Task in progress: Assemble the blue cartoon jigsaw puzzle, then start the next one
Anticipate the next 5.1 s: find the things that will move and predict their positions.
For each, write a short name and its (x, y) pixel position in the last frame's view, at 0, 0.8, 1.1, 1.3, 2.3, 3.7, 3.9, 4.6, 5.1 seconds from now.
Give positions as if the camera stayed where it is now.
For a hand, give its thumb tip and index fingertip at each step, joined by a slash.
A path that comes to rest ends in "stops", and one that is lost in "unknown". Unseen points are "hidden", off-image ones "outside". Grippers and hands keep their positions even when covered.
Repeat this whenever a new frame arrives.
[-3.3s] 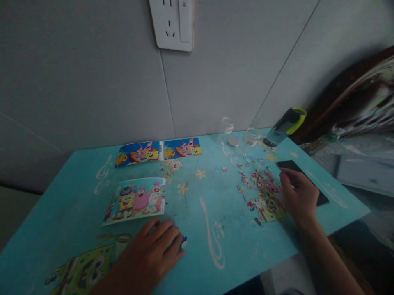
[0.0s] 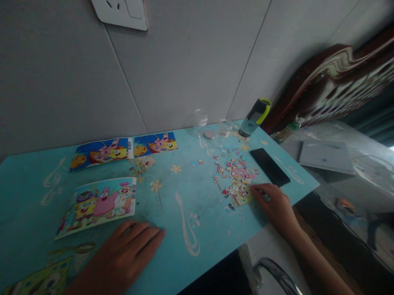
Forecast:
pale blue and pink puzzle piece: (201, 161) (201, 161) (201, 161) (201, 161) (201, 161) (201, 161) (201, 160) (193, 166) (185, 171)
left hand: (148, 246)/(167, 237) (151, 245)/(166, 236) (151, 246)/(166, 236) (152, 245)/(167, 235) (155, 243)/(166, 235) (157, 240)/(165, 234) stops
right hand: (254, 192)/(252, 189) (247, 185)/(246, 180) (242, 184)/(240, 179) (238, 176)/(238, 163) (222, 174)/(222, 159) (203, 162)/(203, 160) (204, 162)/(204, 160) (196, 167)/(194, 162) (187, 173)/(189, 172)

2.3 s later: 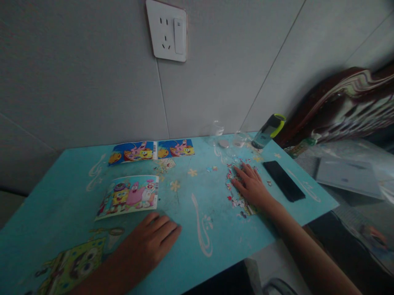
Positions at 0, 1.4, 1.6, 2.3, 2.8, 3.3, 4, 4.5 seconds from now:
pale blue and pink puzzle piece: (215, 168) (215, 167) (215, 167) (208, 172) (201, 175) (180, 207) stops
left hand: (173, 237)/(181, 232) (175, 234)/(182, 231) (175, 235)/(182, 231) (175, 235)/(184, 230) (176, 235)/(183, 231) (181, 218)/(180, 215) (175, 214)/(176, 212) (173, 215)/(177, 210)
right hand: (234, 182)/(234, 168) (217, 169)/(216, 167) (218, 169)/(217, 167) (211, 172)/(208, 168) (203, 177)/(204, 177) (184, 207)/(183, 206) (179, 211)/(178, 207) (224, 175)/(222, 175)

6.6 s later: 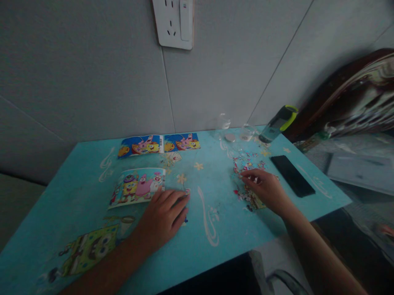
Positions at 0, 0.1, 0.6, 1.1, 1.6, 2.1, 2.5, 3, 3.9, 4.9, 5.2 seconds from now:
red puzzle piece: (236, 192) (236, 192) (233, 193) (196, 193) stops
pink patterned puzzle piece: hidden hidden hidden hidden hidden (237, 167) (236, 170) (216, 181) (195, 190) stops
left hand: (185, 209)/(192, 199) (186, 211)/(193, 201) (184, 212)/(191, 201) (182, 211)/(190, 203) (180, 210)/(189, 203) (180, 211)/(190, 203) (180, 212)/(190, 204) (181, 214)/(190, 208) (181, 213)/(189, 205) (182, 211)/(190, 205) (183, 212)/(192, 203)
right hand: (245, 179)/(241, 176) (248, 186)/(246, 183) (236, 195)/(235, 196) (232, 180)/(228, 178) (224, 177)/(220, 177) (238, 172)/(236, 168) (238, 173)/(236, 172) (218, 180)/(216, 180) (242, 164)/(241, 164) (217, 177)/(213, 176) (247, 165)/(246, 164)

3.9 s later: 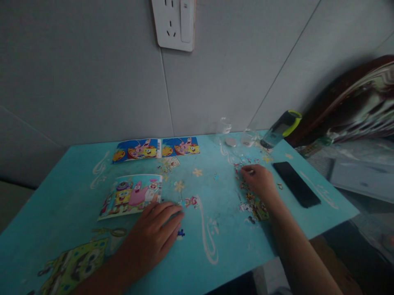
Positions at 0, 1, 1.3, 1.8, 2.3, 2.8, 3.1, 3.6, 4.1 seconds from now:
yellowish puzzle piece: hidden hidden hidden (239, 179) (238, 177) (227, 183) (201, 192) (195, 200) (195, 200)
right hand: (243, 171)/(242, 171) (217, 185)/(213, 184) (248, 171)/(247, 170) (241, 180)/(240, 180) (241, 179)/(240, 177) (231, 184)/(231, 185) (208, 193)/(203, 192) (239, 166)/(238, 164) (238, 166)/(239, 165)

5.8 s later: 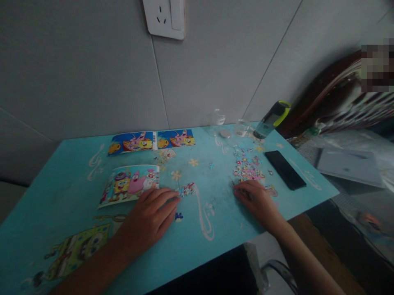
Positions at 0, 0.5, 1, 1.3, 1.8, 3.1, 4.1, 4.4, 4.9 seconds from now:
white and lilac puzzle piece: hidden (236, 193) (236, 193) (236, 193) (232, 193) (217, 169) stops
light blue puzzle piece: hidden hidden hidden hidden hidden hidden (232, 173) (223, 179) (194, 196)
right hand: (237, 193)/(233, 189) (247, 195)/(241, 189) (247, 196)/(243, 193) (246, 197)/(241, 194) (236, 196)/(233, 193) (239, 176)/(236, 170) (235, 175)/(232, 169) (229, 181)/(226, 177) (221, 183)/(216, 177)

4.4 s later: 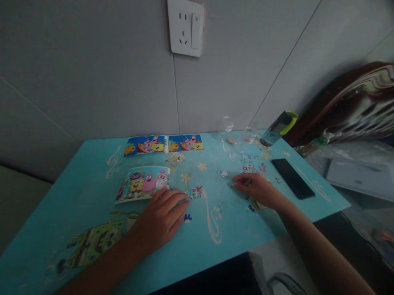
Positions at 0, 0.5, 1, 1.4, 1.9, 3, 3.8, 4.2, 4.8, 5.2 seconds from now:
light blue puzzle piece: (231, 184) (203, 198) (203, 198) (203, 198) (203, 198) (203, 198) hidden hidden hidden hidden
right hand: (237, 186)/(233, 183) (229, 188)/(224, 181) (257, 183)/(255, 180) (253, 182)/(250, 179) (251, 182)/(250, 180) (252, 188)/(250, 186) (251, 190)/(248, 187) (240, 192)/(235, 190) (248, 183)/(245, 179) (246, 180)/(244, 178)

